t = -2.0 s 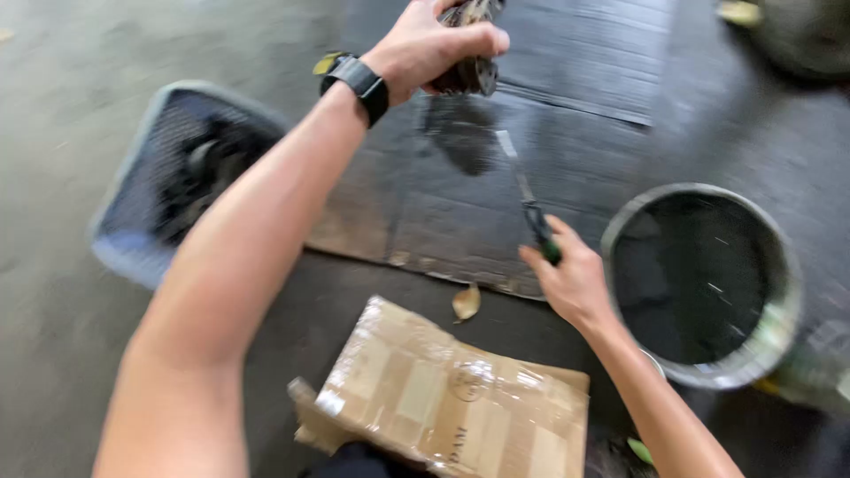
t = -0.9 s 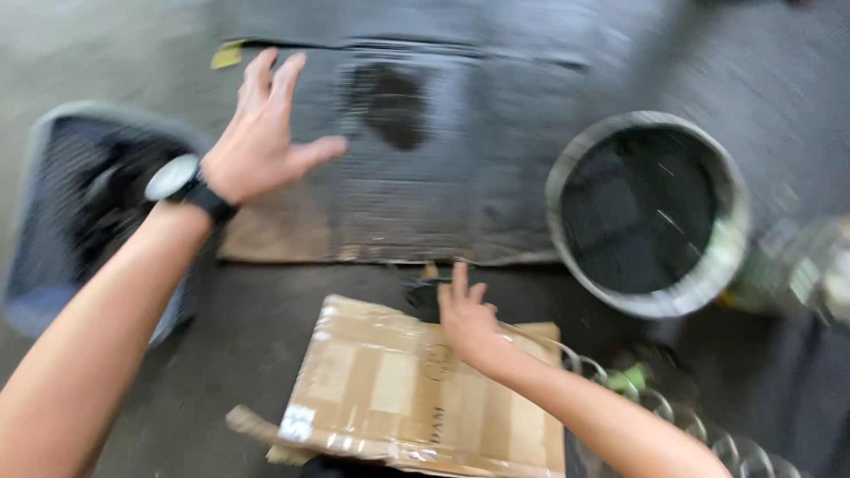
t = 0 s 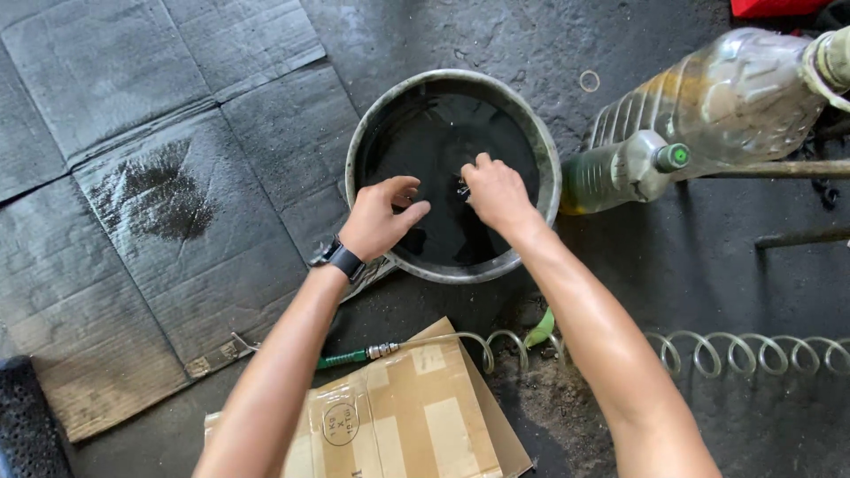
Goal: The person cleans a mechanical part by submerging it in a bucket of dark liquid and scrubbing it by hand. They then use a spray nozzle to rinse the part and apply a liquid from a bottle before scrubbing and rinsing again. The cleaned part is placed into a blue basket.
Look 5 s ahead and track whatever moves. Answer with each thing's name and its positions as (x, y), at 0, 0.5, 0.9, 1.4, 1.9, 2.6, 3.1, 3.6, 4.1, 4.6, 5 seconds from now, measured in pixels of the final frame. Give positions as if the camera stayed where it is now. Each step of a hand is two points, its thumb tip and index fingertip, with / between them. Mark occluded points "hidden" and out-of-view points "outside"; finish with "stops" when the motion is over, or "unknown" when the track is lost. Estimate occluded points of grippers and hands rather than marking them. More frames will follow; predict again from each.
oily stack of curved metal clutch shoes: hidden (441, 193) (418, 191) (421, 198) (432, 216) (412, 198) (415, 199) (414, 201) (413, 202) (421, 222) (424, 196)
left hand: (426, 209)/(418, 184) (438, 173)/(450, 176) (431, 194)/(430, 185) (431, 199)/(433, 190) (425, 183)/(439, 185) (429, 197)/(429, 184) (434, 201)/(434, 186) (435, 204)/(434, 191) (433, 202)/(435, 188) (375, 183)/(442, 194) (382, 167)/(437, 176)
right hand: (476, 189)/(470, 176) (456, 175)/(462, 193) (487, 172)/(494, 159) (508, 165)/(510, 152) (494, 176)/(489, 167) (488, 188)/(493, 175) (521, 179)/(515, 167) (521, 177)/(518, 161) (500, 180)/(503, 175) (415, 192)/(429, 192) (413, 217)/(424, 193)

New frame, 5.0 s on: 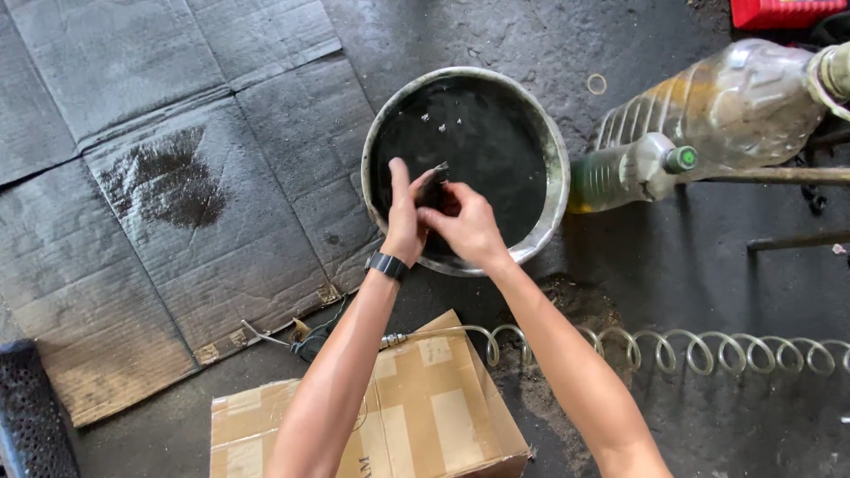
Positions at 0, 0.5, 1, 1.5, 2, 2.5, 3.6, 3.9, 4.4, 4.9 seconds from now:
oily stack of curved metal clutch shoes: (433, 193) (435, 195) (424, 201) (423, 200) (419, 198) (413, 198) (417, 196) (419, 199) (426, 189) (416, 196)
left hand: (393, 162)/(446, 173) (442, 191)/(447, 179) (438, 198)/(436, 185) (438, 197)/(437, 182) (436, 195)/(437, 181) (429, 195)/(428, 181) (431, 193)/(431, 180) (434, 193)/(434, 181) (373, 163)/(442, 178) (427, 192)/(436, 168)
right hand: (422, 213)/(433, 190) (488, 184)/(502, 165) (489, 204)/(497, 180) (502, 174)/(509, 175) (513, 170)/(518, 163) (487, 168)/(496, 161) (520, 190)/(526, 175) (501, 188)/(510, 171) (433, 219)/(437, 194) (498, 203)/(507, 188)

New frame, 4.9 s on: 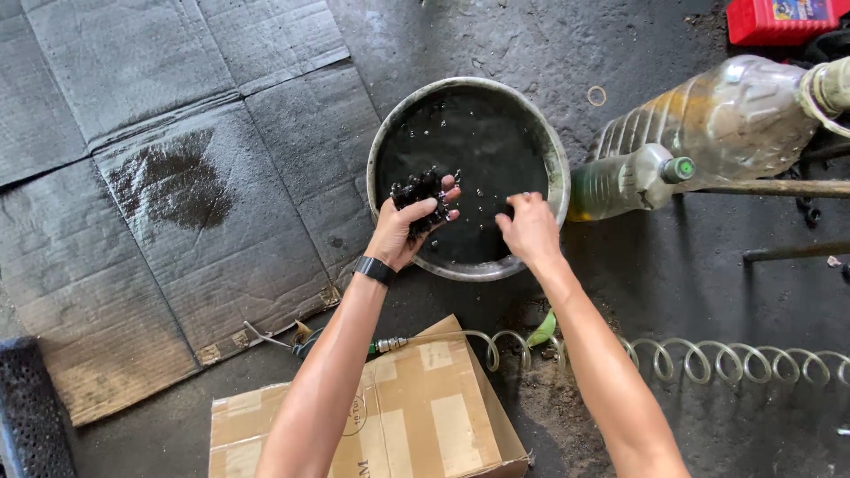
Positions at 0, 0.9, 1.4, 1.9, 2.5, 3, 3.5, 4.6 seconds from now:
oily stack of curved metal clutch shoes: (420, 202) (428, 201) (424, 201) (430, 208) (438, 195) (447, 196) (452, 213) (430, 204)
left hand: (432, 198)/(440, 175) (437, 193)/(446, 173) (435, 196)/(443, 173) (438, 204)/(451, 185) (376, 164)/(444, 170) (396, 158)/(452, 171) (391, 164)/(459, 188) (397, 171)/(444, 169)
right hand: (499, 212)/(508, 197) (506, 236)/(505, 227) (532, 197)/(533, 184) (483, 189)/(484, 168) (423, 224)/(457, 169) (441, 220)/(469, 171) (438, 197)/(441, 179) (515, 202)/(519, 176)

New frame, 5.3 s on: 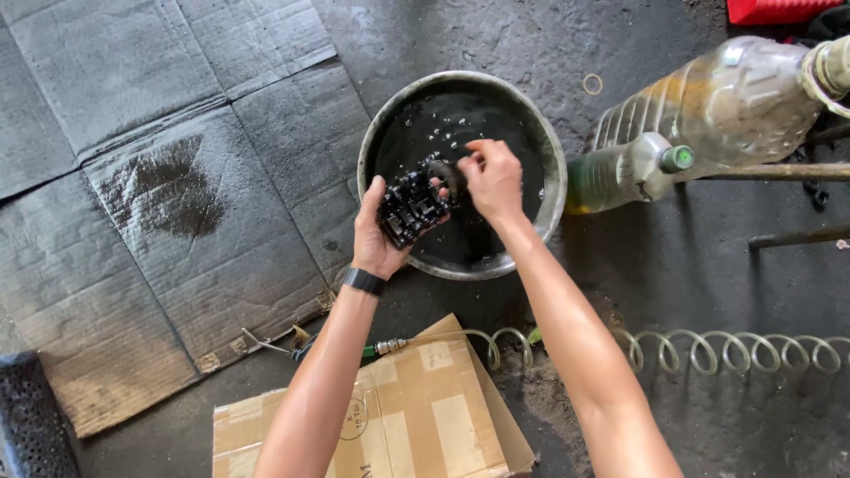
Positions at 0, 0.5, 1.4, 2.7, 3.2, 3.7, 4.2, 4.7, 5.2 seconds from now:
left hand: (375, 177)/(423, 173) (373, 177)/(419, 173) (378, 180)/(418, 174) (346, 178)/(420, 167) (361, 170)/(428, 162) (360, 170)/(432, 167) (356, 167)/(415, 157) (356, 167)/(428, 156) (346, 167)/(407, 146)
right hand: (465, 160)/(470, 145) (491, 172)/(501, 176) (504, 171)/(502, 169) (405, 235)/(426, 236) (481, 159)/(482, 145) (499, 174)/(497, 167) (510, 154)/(506, 139) (498, 168)/(506, 153) (465, 167)/(468, 157)

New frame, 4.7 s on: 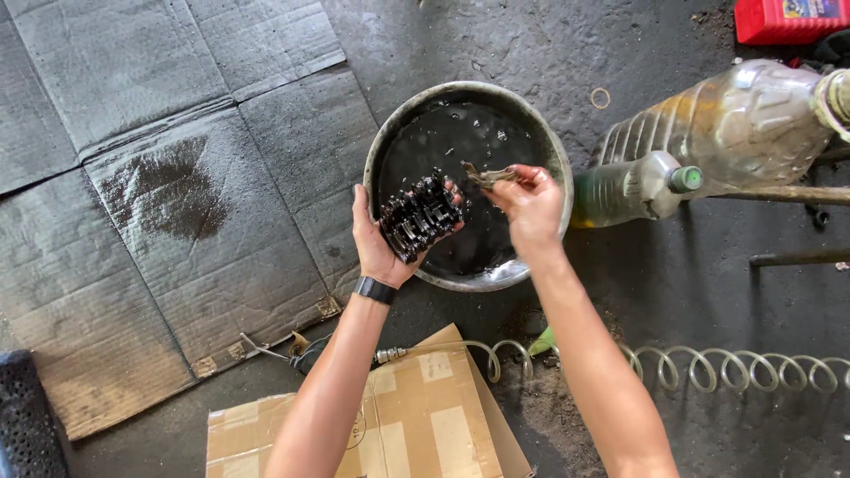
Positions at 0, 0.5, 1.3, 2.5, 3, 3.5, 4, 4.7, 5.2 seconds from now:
oily stack of curved metal clutch shoes: (420, 219) (418, 214) (425, 214) (455, 198) (434, 192) (439, 196) (428, 180) (440, 183) (440, 185)
left hand: (357, 183)/(430, 172) (347, 183)/(409, 161) (362, 180)/(430, 180) (463, 190)/(455, 166) (432, 180)/(430, 166) (445, 189)/(421, 166) (465, 211)/(420, 150) (466, 231)/(440, 150) (469, 226)/(438, 156)
right hand: (499, 183)/(508, 169) (466, 182)/(470, 172) (467, 201)/(467, 184) (468, 209)/(452, 179) (455, 228)/(472, 166) (437, 227)/(441, 193) (488, 215)/(500, 198) (480, 219)/(495, 184) (503, 204)/(510, 208)

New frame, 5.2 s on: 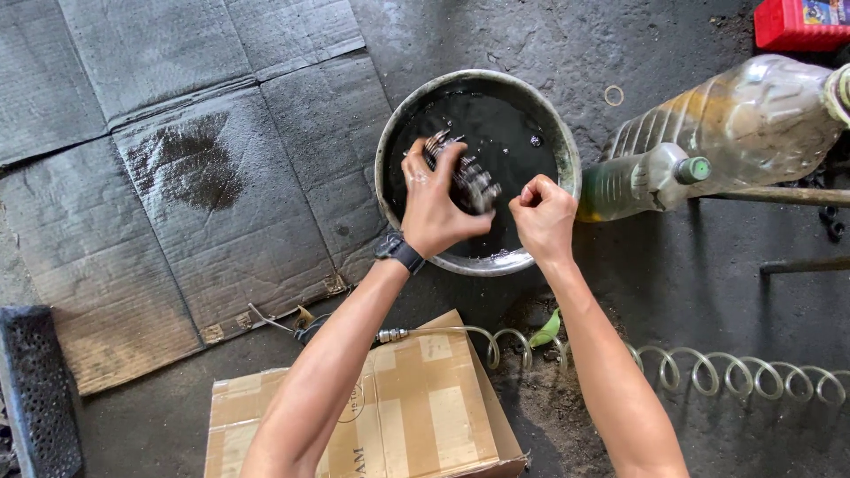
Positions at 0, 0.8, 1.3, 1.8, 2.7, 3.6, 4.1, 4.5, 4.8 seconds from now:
green and black air blow gun with hose: (309, 332) (309, 332) (344, 310) (305, 258) (285, 239) (281, 238) (295, 227) (277, 215) (267, 217)
oily stack of curved metal clutch shoes: (462, 173) (299, 92) (174, 185) (218, 166) (226, 167) (223, 168) (219, 169) (236, 167) (240, 165)
left hand: (488, 215)/(462, 144) (337, 131)/(277, 56) (224, 207)/(146, 160) (269, 195)/(193, 139) (272, 203)/(206, 142) (271, 204)/(204, 142) (265, 204)/(197, 145) (276, 202)/(198, 129) (295, 195)/(190, 115)
right hand: (523, 197)/(529, 201) (385, 325)/(387, 317) (372, 321)/(385, 307) (328, 258)/(339, 272) (312, 239)/(342, 262) (314, 246)/(337, 268) (322, 234)/(343, 257) (296, 228)/(319, 250) (293, 223)/(316, 243)

